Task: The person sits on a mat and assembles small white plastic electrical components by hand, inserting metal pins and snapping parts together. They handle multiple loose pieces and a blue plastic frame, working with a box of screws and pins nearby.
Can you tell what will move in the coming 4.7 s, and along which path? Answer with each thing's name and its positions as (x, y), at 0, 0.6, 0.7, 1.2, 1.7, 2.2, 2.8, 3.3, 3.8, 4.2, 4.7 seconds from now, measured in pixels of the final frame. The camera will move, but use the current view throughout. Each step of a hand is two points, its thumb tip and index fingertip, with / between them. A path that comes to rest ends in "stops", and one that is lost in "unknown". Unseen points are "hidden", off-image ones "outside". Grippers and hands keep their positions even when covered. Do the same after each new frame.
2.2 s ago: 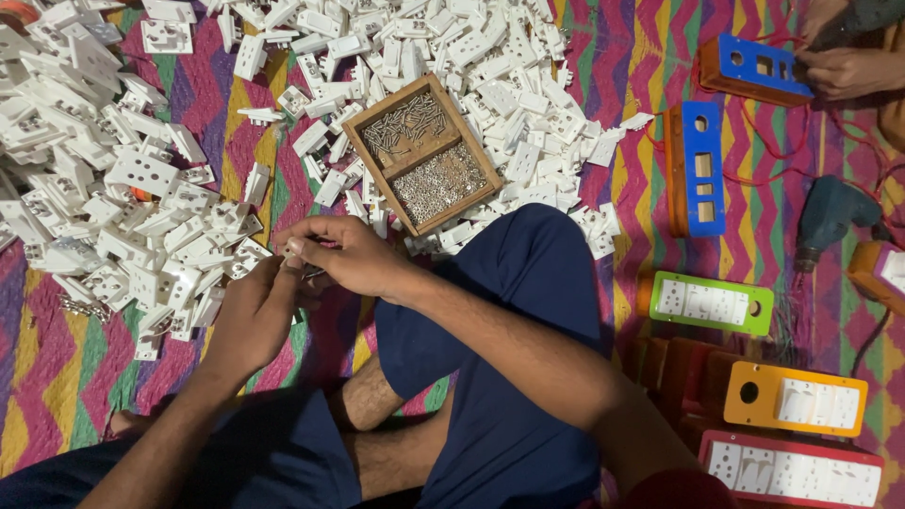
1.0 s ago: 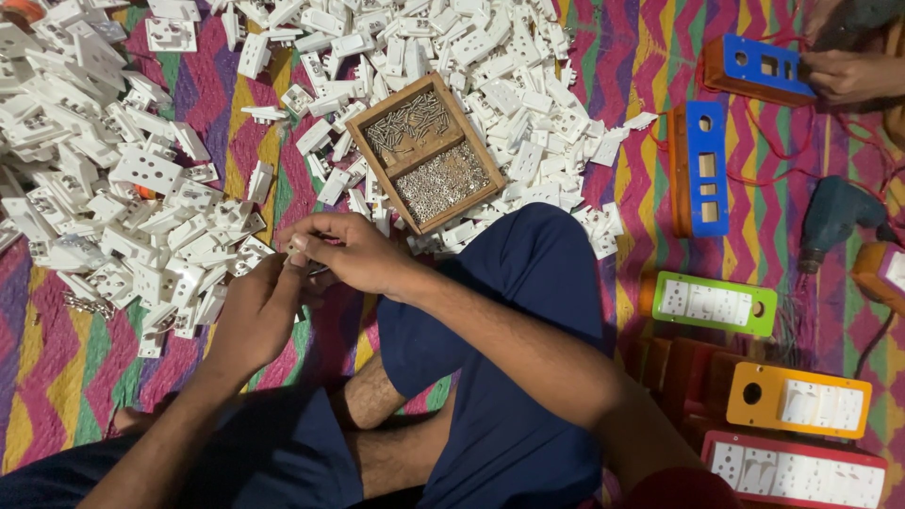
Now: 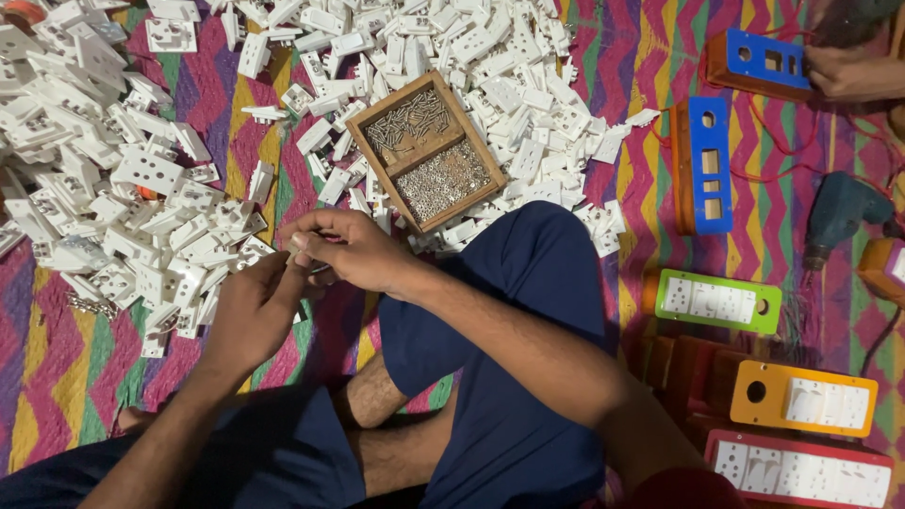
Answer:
left hand: (303, 261)/(307, 261) (301, 257)/(305, 257) (302, 257)/(306, 256) (299, 256)/(303, 261) (307, 265)/(274, 240) (300, 265)/(276, 250) (284, 264)/(268, 248) (282, 262)/(269, 250) (283, 266)/(267, 256) (285, 265)/(272, 257) (285, 275)/(281, 255)

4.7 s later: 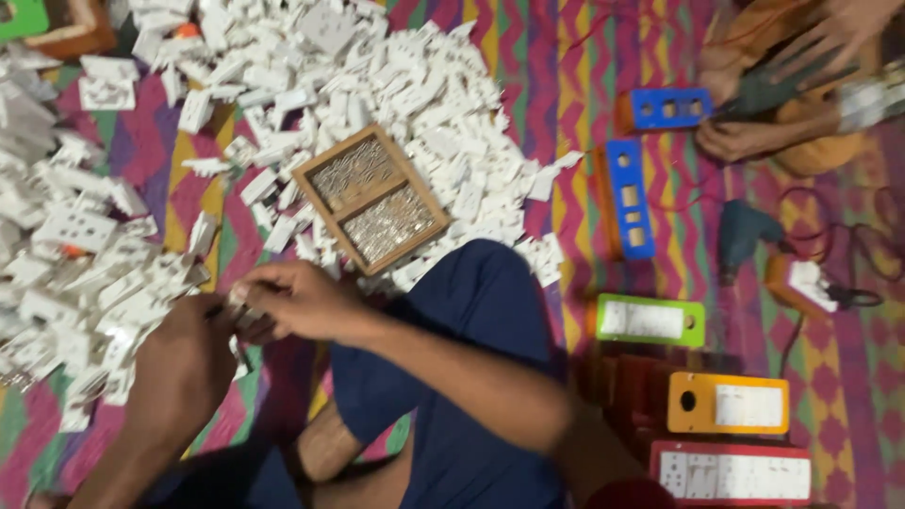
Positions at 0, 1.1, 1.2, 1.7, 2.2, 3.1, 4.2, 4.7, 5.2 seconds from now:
small white switch module: (242, 304) (236, 295) (241, 300) (233, 301) (234, 301) (239, 313) (231, 297) (218, 305) (220, 300)
left hand: (228, 326)/(223, 306) (233, 322)/(225, 296) (235, 321)/(235, 301) (223, 345)/(214, 289) (230, 318)/(220, 299) (236, 324)/(227, 316) (232, 315)/(214, 291) (228, 320)/(242, 297) (224, 316)/(245, 302)
right hand: (241, 293)/(231, 293) (239, 292)/(232, 292) (242, 295)/(237, 293) (237, 295)/(222, 297) (232, 299)/(223, 291) (235, 310)/(224, 291) (239, 300)/(220, 282) stops

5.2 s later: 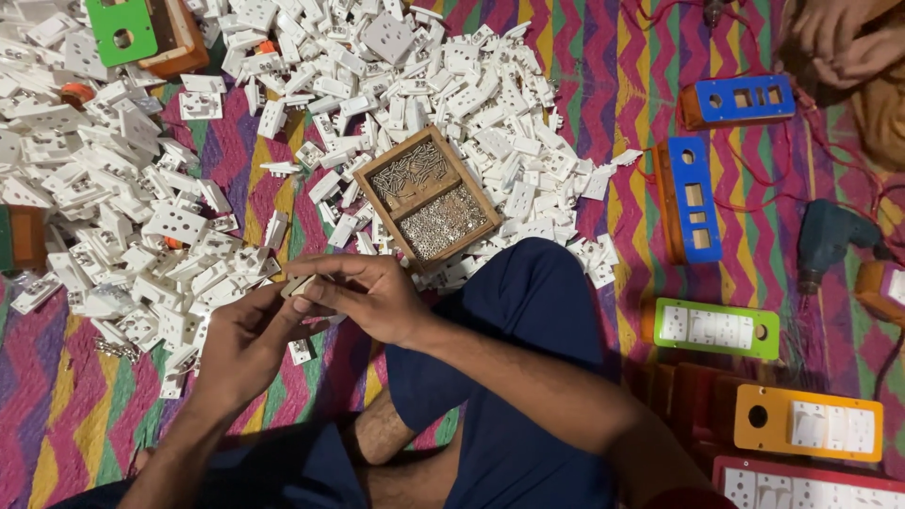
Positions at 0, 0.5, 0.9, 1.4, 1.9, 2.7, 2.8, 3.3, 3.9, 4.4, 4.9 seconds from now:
small white switch module: (298, 286) (306, 279) (307, 281) (305, 281) (307, 287) (312, 288) stops
left hand: (302, 300)/(318, 288) (297, 295)/(303, 274) (297, 302)/(295, 278) (300, 299)/(298, 279) (304, 301)/(306, 285) (313, 303)/(312, 286) (312, 305)/(312, 288) (316, 308)/(309, 291) stops
right hand: (312, 292)/(294, 269) (311, 291)/(306, 269) (314, 298)/(304, 271) (318, 293)/(306, 267) (318, 295)/(305, 270) (320, 285)/(309, 274) (319, 286)/(306, 276) (320, 281)/(303, 276) stops

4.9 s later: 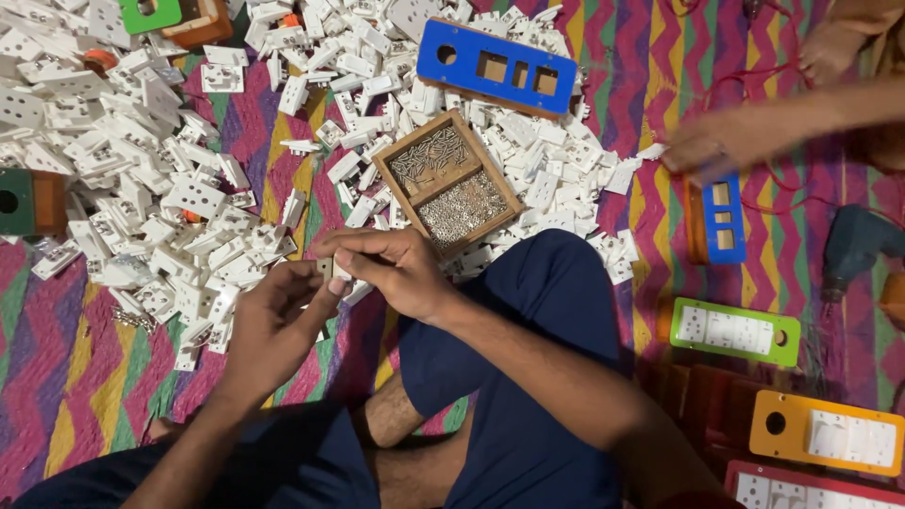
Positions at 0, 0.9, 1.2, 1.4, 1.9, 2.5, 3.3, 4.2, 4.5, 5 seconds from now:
small white switch module: (334, 269) (339, 265) (339, 265) (339, 263) (346, 245) (361, 233) (343, 252) (335, 258) (336, 261) (348, 254)
left hand: (335, 286)/(329, 276) (339, 285)/(332, 277) (340, 286)/(333, 278) (338, 286)/(332, 279) (339, 281)/(328, 262) (342, 283)/(322, 263) (347, 289)/(317, 263) (335, 274)/(319, 279) (339, 281)/(313, 293) (333, 273)/(320, 280)
right hand: (340, 258)/(324, 252) (345, 250)/(328, 254) (346, 248)/(328, 252) (345, 248)/(327, 251) (360, 231)/(340, 208) (359, 240)/(343, 199) (350, 240)/(334, 221) (345, 249)/(328, 236) (345, 256)/(328, 242) (348, 239)/(336, 235)

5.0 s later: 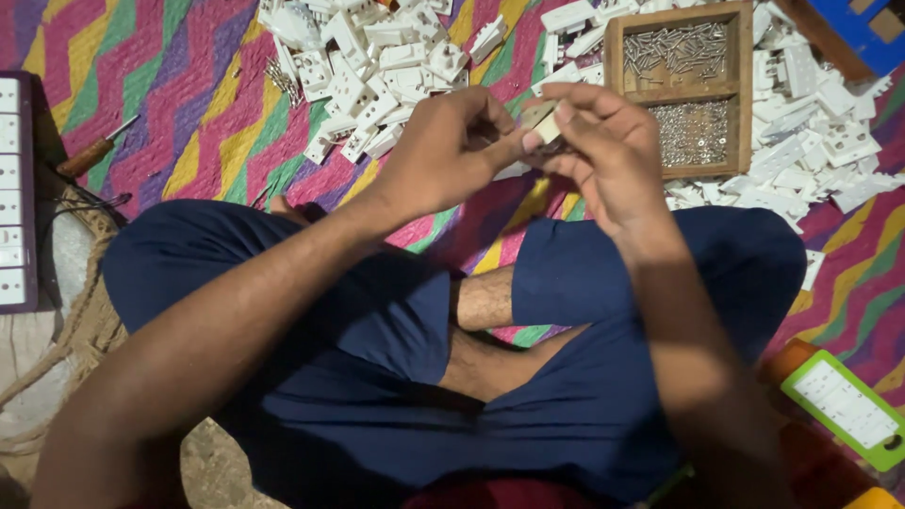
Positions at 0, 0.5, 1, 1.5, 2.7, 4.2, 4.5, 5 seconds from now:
small white switch module: (543, 123) (728, 62) (741, 62) (517, 133) (517, 102) stops
blue plastic faceplate: (865, 25) (865, 25) (865, 25) (865, 25) (624, 112) (500, 176) (493, 158) (397, 8)
wooden switchboard base box: (827, 41) (827, 41) (827, 41) (827, 41) (634, 160) (505, 201) (508, 193) (502, 170)
left hand: (536, 136)/(507, 137) (513, 105)/(489, 105) (517, 131)/(493, 127) (488, 213)/(467, 169) (455, 175)/(458, 159) (440, 156)/(430, 139) (489, 138)/(470, 127) outside
right hand: (565, 106)/(548, 94) (770, 48)/(762, 46) (749, 59)/(766, 33) (504, 151)/(517, 105) (665, 168)/(688, 60) (561, 199)/(535, 120) (542, 182)/(539, 91) (557, 107)/(549, 89)

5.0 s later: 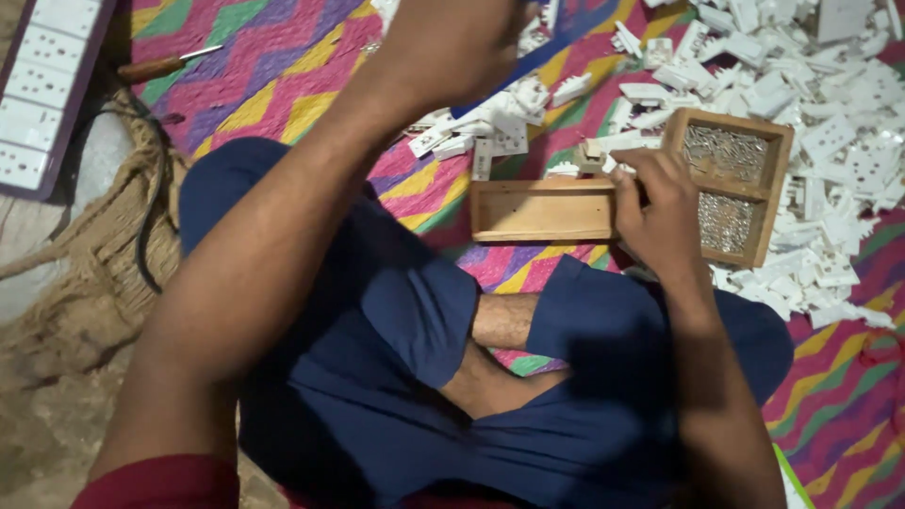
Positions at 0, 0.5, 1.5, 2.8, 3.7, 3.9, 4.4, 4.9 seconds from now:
blue plastic faceplate: (544, 49) (603, 35) (573, 48) (594, 83) (608, 138) (606, 134) (604, 158) (596, 159)
white socket module: (482, 158) (478, 158) (600, 94) (579, 94) (587, 142) (587, 138) (592, 159) (590, 160)
small metal screw: hidden hidden hidden hidden hidden (720, 149) (614, 151) (593, 163)
left hand: (520, 28)/(504, 27) (565, 48)/(552, 21) (553, 28)/(536, 39) (586, 92)/(552, 65) (580, 146)/(564, 113) (579, 142)/(564, 112) (587, 167)/(571, 136) (580, 176)/(574, 137)
right hand: (621, 172)/(619, 155) (479, 155)/(500, 145) (599, 99)/(612, 75) (588, 100)/(595, 80) (714, 149)/(722, 146) (731, 142)/(745, 135) (631, 149)/(677, 103) (609, 161)/(641, 127)

